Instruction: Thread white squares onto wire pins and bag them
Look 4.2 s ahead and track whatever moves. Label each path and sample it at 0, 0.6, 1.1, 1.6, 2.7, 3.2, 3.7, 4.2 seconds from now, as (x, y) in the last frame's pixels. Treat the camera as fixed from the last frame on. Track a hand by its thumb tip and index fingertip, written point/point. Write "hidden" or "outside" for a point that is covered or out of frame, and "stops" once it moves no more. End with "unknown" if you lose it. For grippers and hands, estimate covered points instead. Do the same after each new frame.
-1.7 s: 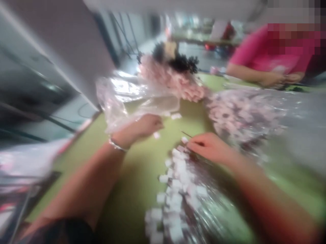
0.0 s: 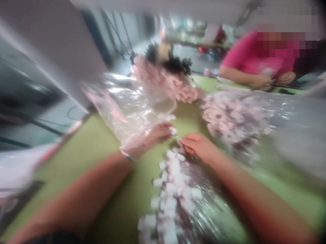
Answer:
nearly empty clear plastic bag: (130, 110) (130, 110) (120, 101) (120, 107) stops
small white square: (174, 131) (176, 137) (177, 142) hidden hidden hidden hidden hidden
small white square: (171, 117) (171, 117) (171, 117) hidden (178, 142) (188, 151) hidden hidden
left hand: (174, 131)/(172, 127) (178, 138)/(175, 136) (152, 112)/(155, 114) (154, 129)/(151, 119) unknown
right hand: (180, 140)/(185, 149) (179, 140)/(186, 147) (179, 152)/(190, 160) (161, 121)/(162, 113) (173, 129)/(176, 136) (185, 134)/(189, 140) unknown

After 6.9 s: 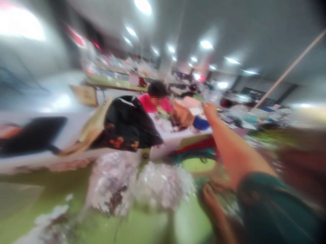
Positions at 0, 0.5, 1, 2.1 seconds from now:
clear bag filled with threaded pins: (112, 183) (112, 183) (112, 183) (115, 176)

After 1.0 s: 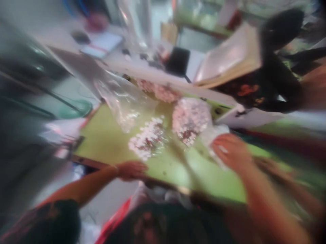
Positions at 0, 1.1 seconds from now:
left hand: (139, 176)/(149, 175) (182, 130)/(181, 129)
right hand: (211, 147)/(209, 147) (201, 139)/(201, 140)

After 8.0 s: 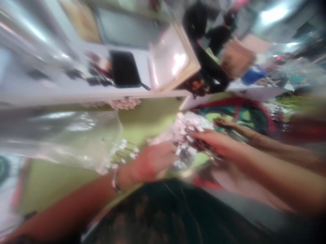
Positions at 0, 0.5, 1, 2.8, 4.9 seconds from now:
nearly empty clear plastic bag: (76, 139) (76, 139) (76, 139) (76, 139) (92, 138)
clear bag filled with threaded pins: (176, 146) (174, 156) (166, 149) (165, 141) (183, 145)
bunch of wire pins with white squares: (193, 137) (180, 146) hidden (171, 141) hidden
left hand: (170, 162)/(179, 160) (162, 141)/(158, 140) (158, 124)/(156, 131) (177, 164)/(183, 156) (87, 162)/(90, 149)
right hand: (188, 136)/(187, 138) (184, 150)/(185, 153) unknown

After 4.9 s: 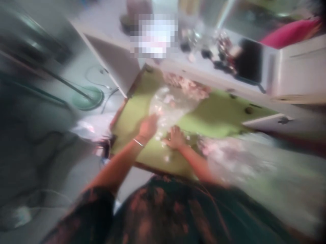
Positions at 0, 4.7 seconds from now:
nearly empty clear plastic bag: (171, 108) (200, 121)
left hand: (154, 123)/(159, 115) (264, 176)/(263, 176)
right hand: (164, 140)/(170, 126) (280, 172)/(279, 150)

